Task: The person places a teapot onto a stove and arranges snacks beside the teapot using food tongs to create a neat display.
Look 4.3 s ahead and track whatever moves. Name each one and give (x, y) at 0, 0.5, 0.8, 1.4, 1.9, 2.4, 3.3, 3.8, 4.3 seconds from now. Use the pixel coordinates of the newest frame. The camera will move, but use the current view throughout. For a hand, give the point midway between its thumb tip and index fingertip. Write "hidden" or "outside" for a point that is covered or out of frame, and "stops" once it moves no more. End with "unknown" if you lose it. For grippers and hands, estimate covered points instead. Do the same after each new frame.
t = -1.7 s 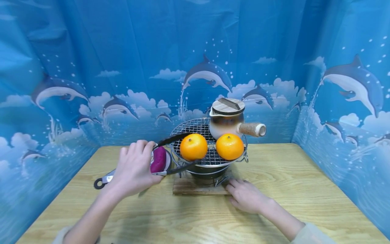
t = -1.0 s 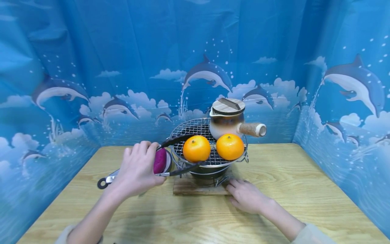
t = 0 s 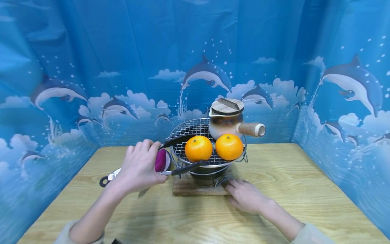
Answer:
black and steel food tongs: (165, 164) (165, 163) (167, 164) (167, 166) (162, 165) (152, 161) (136, 159) (134, 165) (135, 170)
left hand: (163, 161) (164, 161) (165, 161) (165, 163) (160, 163) (150, 159) (134, 158) (133, 167) (132, 172)

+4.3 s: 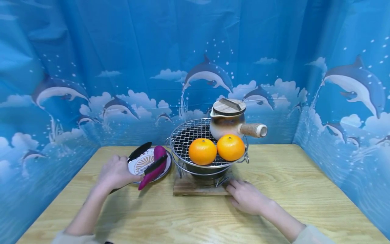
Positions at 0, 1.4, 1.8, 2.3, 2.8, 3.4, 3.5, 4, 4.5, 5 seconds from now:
black and steel food tongs: (136, 169) (134, 178) (137, 178) (138, 178) (139, 179) (139, 179) (139, 179) (139, 179) (137, 179) (133, 177)
left hand: (133, 172) (133, 180) (138, 185) (138, 184) (139, 185) (140, 188) (140, 187) (139, 187) (138, 186) (134, 183)

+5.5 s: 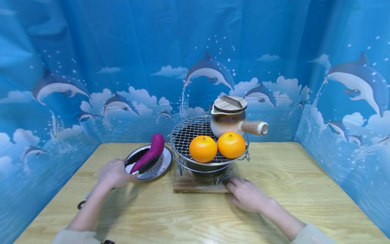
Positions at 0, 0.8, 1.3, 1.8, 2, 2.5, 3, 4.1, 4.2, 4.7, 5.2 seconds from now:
black and steel food tongs: (129, 170) (124, 166) (123, 163) (123, 161) (124, 160) (124, 156) (126, 153) (134, 145) (135, 144) (140, 142) (146, 140)
purple sweet potato: (152, 153) (148, 147) (149, 143) (150, 140) (150, 139) (151, 136) (154, 133) (161, 126) (162, 125) (168, 124) (173, 122)
left hand: (130, 176) (125, 167) (125, 164) (125, 160) (126, 160) (127, 155) (128, 152) (136, 144) (137, 143) (143, 142) (148, 140)

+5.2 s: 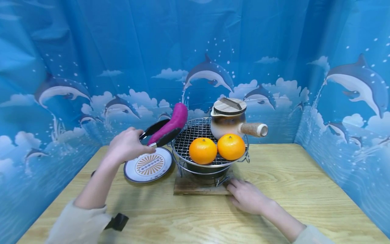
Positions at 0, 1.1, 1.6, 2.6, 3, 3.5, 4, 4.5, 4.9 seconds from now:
black and steel food tongs: (146, 142) (157, 140) (161, 140) (167, 141) (168, 141) stops
purple sweet potato: (173, 124) (184, 123) (188, 124) (193, 127) stops
left hand: (148, 142) (159, 139) (163, 139) (170, 140) unknown

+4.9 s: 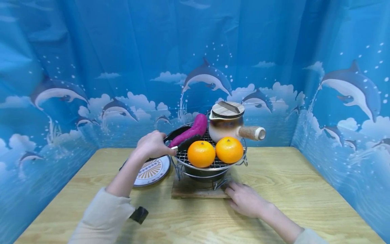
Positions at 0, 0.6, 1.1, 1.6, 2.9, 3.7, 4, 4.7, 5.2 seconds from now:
black and steel food tongs: (168, 145) (164, 147) (155, 148) (146, 150) (124, 171) (127, 188) (129, 191) (134, 196) (136, 198)
left hand: (170, 146) (166, 146) (158, 145) (148, 145) (128, 167) (128, 184) (130, 189) (135, 195) (137, 198)

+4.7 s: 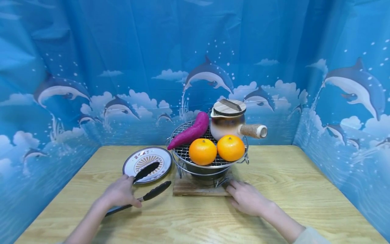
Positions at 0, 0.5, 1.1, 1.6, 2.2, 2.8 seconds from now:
black and steel food tongs: (135, 193) (138, 195) (141, 196) (143, 200) stops
left hand: (137, 192) (139, 195) (143, 196) (145, 200) stops

